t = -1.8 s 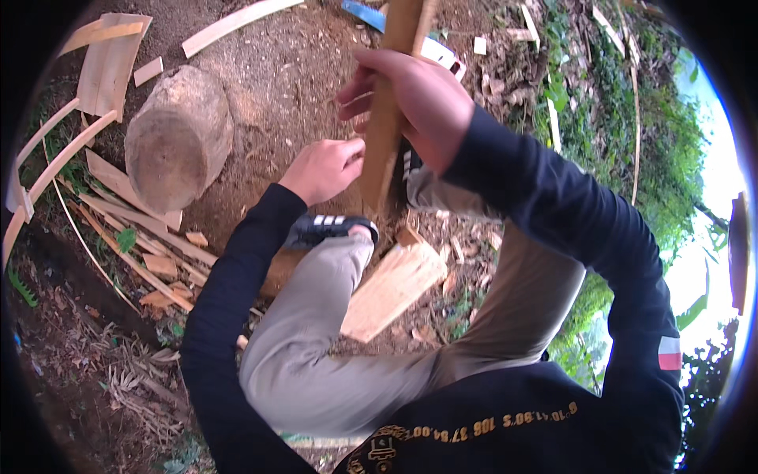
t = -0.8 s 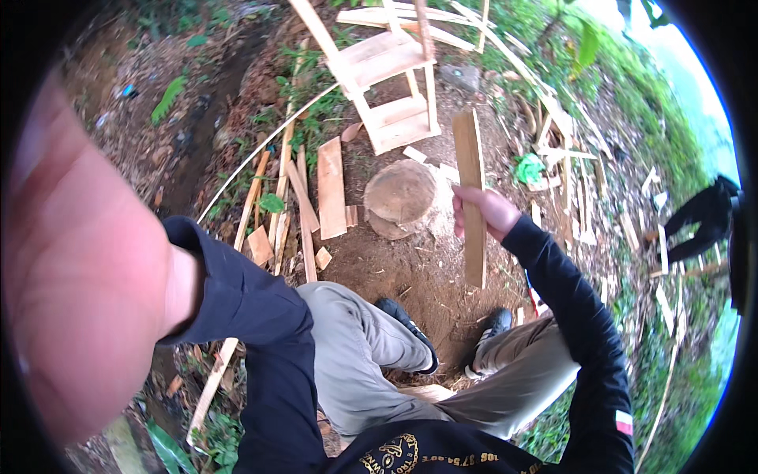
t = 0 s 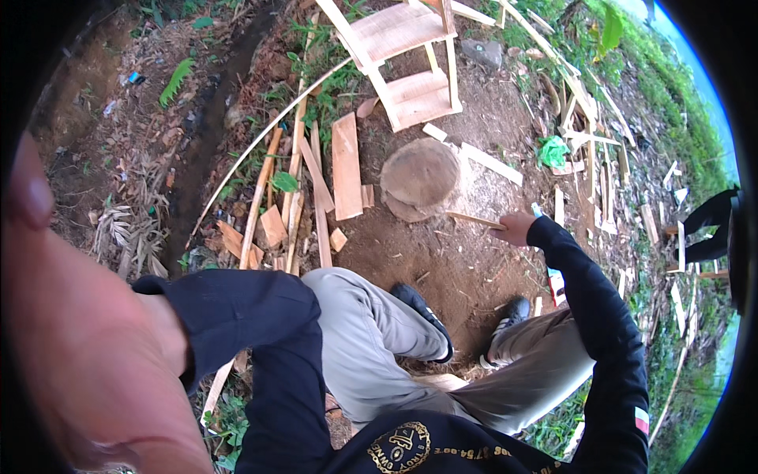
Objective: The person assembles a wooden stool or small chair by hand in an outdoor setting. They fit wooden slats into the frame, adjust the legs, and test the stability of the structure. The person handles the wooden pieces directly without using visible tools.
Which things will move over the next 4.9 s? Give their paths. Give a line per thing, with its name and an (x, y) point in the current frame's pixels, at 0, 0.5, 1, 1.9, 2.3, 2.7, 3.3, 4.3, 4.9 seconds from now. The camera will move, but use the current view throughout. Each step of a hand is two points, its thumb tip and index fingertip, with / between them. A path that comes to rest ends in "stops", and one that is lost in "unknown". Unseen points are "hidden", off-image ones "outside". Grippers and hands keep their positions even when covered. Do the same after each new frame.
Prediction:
brown wooden slat: (488, 222) (486, 209) (478, 206) (481, 228) (486, 241) (481, 244) (496, 232) stops
right hand: (488, 233)/(505, 231) (502, 221)/(494, 196) (493, 222)/(491, 194) (493, 235)/(492, 230) (502, 240)/(498, 238) (501, 240)/(501, 239) (513, 235)/(515, 230) stops

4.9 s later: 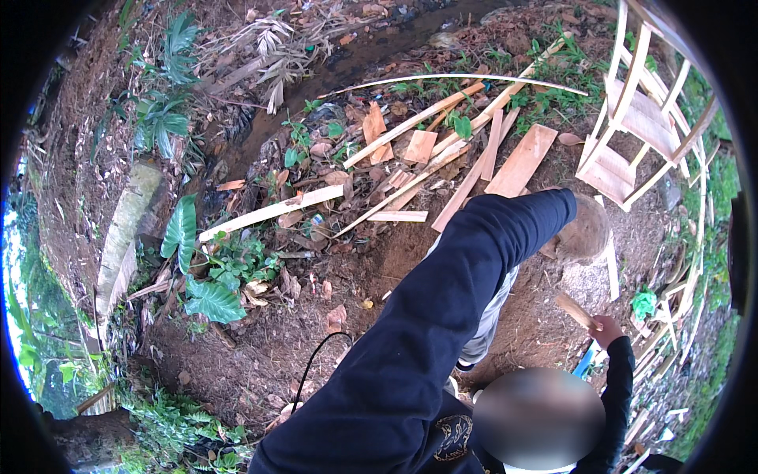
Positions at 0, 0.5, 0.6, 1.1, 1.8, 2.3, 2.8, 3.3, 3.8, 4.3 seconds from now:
brown wooden slat: (582, 315) (575, 316) (576, 314) (589, 323) (597, 333) (601, 324) (604, 331) (596, 330) (609, 343) (617, 339)
round log stump: (580, 228) (580, 228) (580, 228) (576, 234) (568, 231) (567, 226) (572, 222) (552, 231) stops
wooden stool frame with shelves: (646, 118) (646, 118) (646, 118) (646, 118) (646, 118) (646, 118) (646, 118) (646, 118) (648, 124) (665, 121)
left hand: (563, 241)/(559, 226) (564, 215)/(559, 199) (558, 201)/(556, 183) (601, 253)/(610, 222) (592, 258)/(605, 220) (571, 242)/(575, 207) (593, 236)/(595, 202) (595, 165)/(590, 140) (599, 98)/(603, 113) (607, 76)/(619, 95)
right hand: (589, 332)/(591, 328) (585, 331)/(585, 329) (587, 326)/(584, 323) (599, 341)/(595, 337) (602, 351)/(600, 350) (606, 342)/(603, 336) (608, 349)/(605, 347) (602, 352)/(599, 350) (612, 363)/(610, 364) (614, 354)/(616, 355)

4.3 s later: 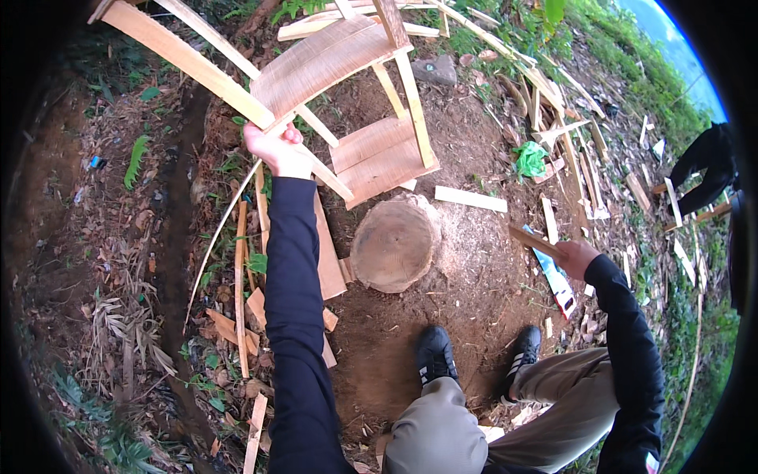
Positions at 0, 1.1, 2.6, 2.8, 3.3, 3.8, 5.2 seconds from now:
brown wooden slat: (544, 246) (497, 183) (478, 205) (474, 207) (469, 210) (467, 210) (380, 223)
wooden stool frame with shelves: (326, 65) hidden hidden hidden hidden (641, 425) (233, 372)
left hand: (249, 119)/(275, 116) (201, 214)/(266, 212) (262, 197)/(242, 190) (254, 205)/(223, 192) (254, 211)/(228, 198) (286, 220)/(281, 214) (294, 218)/(302, 230)
right hand: (556, 259)/(559, 254) (483, 193)/(463, 183) (469, 242)/(454, 230) (468, 243)/(453, 229) (465, 250)/(450, 232) (464, 249)/(451, 232) (396, 237)/(381, 222)

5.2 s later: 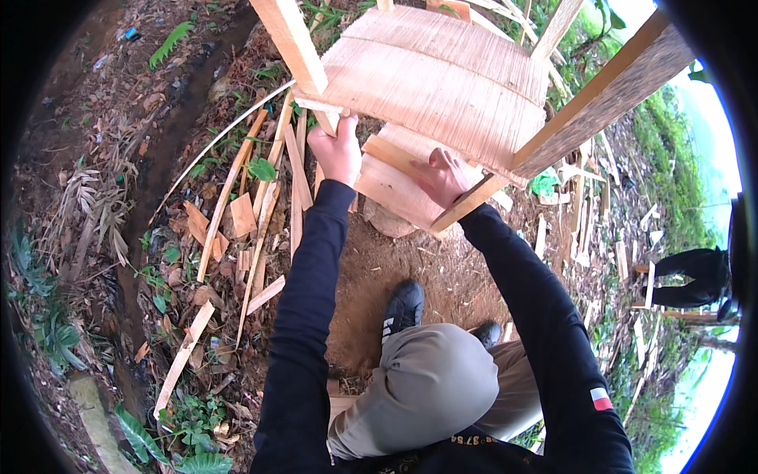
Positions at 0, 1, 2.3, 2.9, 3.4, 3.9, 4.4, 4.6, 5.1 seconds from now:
brown wooden slat: (409, 164) (546, 224) (478, 133) stops
pale wooden slat: (568, 221) (568, 221) (528, 186) (424, 153) (414, 155) (414, 157) (428, 159) (415, 158) (427, 153)
wooden stool frame with shelves: (432, 89) (389, 71) (386, 80) (433, 88) (433, 85) (439, 87) (443, 87) (430, 90) (415, 59)
left hand: (348, 117)/(350, 130) (322, 114)/(327, 135) (327, 121)/(325, 117) (345, 117)/(352, 127) (349, 118)/(352, 131) (347, 120)/(352, 131) (345, 165)/(326, 169) (407, 164)/(391, 153) (416, 165)/(383, 148)
right hand: (418, 182)/(411, 162) (552, 241)/(552, 238) (501, 204)/(504, 196) (436, 179)/(438, 167) (432, 182)/(425, 164) (434, 184)/(422, 169) (423, 180)/(415, 171) (427, 182)/(416, 172) (430, 180)/(418, 170)

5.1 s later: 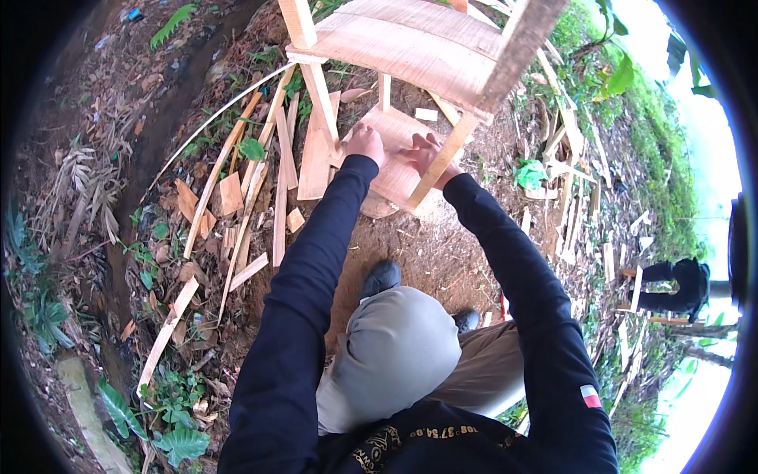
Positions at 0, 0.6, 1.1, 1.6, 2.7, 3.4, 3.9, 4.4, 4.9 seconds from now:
pale wooden slat: (403, 134) (411, 139) (405, 143) (401, 157) (404, 141) (400, 138) (414, 148) (394, 138) (386, 137)
wooden stool frame with shelves: (403, 50) (394, 47) (402, 69) (396, 81) (390, 60) (385, 62) (359, 71) (307, 50) (305, 10)
left hand: (398, 150)/(368, 133) (397, 153)/(369, 132) (397, 154)/(354, 123) (394, 157)/(353, 126) (395, 159)/(350, 122) (382, 145)/(356, 125) (359, 114)/(338, 118) (337, 102)/(320, 119) (338, 98)/(317, 109)
right hand: (411, 165)/(400, 155) (448, 165)/(443, 180) (446, 175)/(436, 177) (445, 177)/(436, 178) (438, 169)/(432, 173) (430, 166)/(426, 173) (427, 168)/(424, 174) stops

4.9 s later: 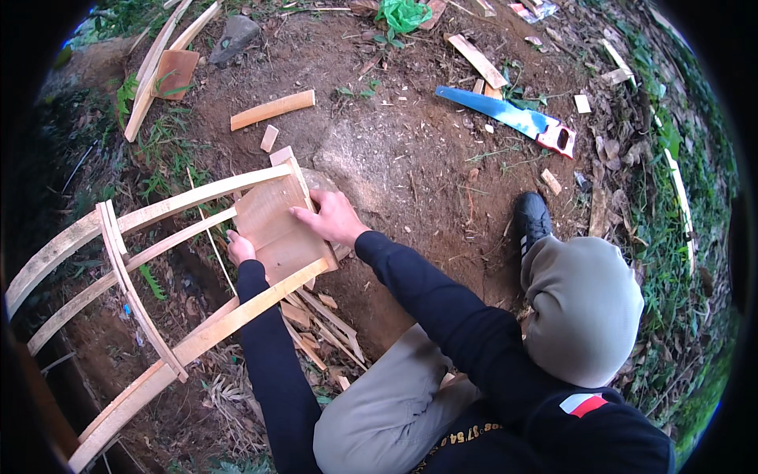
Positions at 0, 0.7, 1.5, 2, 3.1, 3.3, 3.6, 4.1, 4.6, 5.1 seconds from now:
pale wooden slat: (270, 204) (269, 208) (273, 200) (269, 204) (274, 203) (297, 171) (305, 173) (267, 204) (270, 195) (267, 203)
wooden stool frame with shelves: (136, 296) (130, 313) (127, 289) (133, 299) (187, 254) (205, 220) (209, 233) (173, 213) (182, 208) (181, 220)
left hand: (228, 228)/(237, 240) (228, 233)/(235, 242) (233, 232)/(241, 239) (233, 233)/(241, 241) (266, 272)/(263, 265) (312, 280)/(311, 277) (246, 298)/(235, 299) (218, 282)/(229, 280) (228, 272)/(235, 275) (224, 278)/(236, 277)
right hand: (296, 211)/(307, 204) (293, 213)/(305, 205) (294, 209)/(316, 203) (298, 208)/(315, 207) (309, 205)/(321, 201) (314, 191)/(325, 187) (313, 189)/(331, 182) (308, 183)/(319, 173) (313, 176)/(324, 163) (308, 183)/(320, 175)

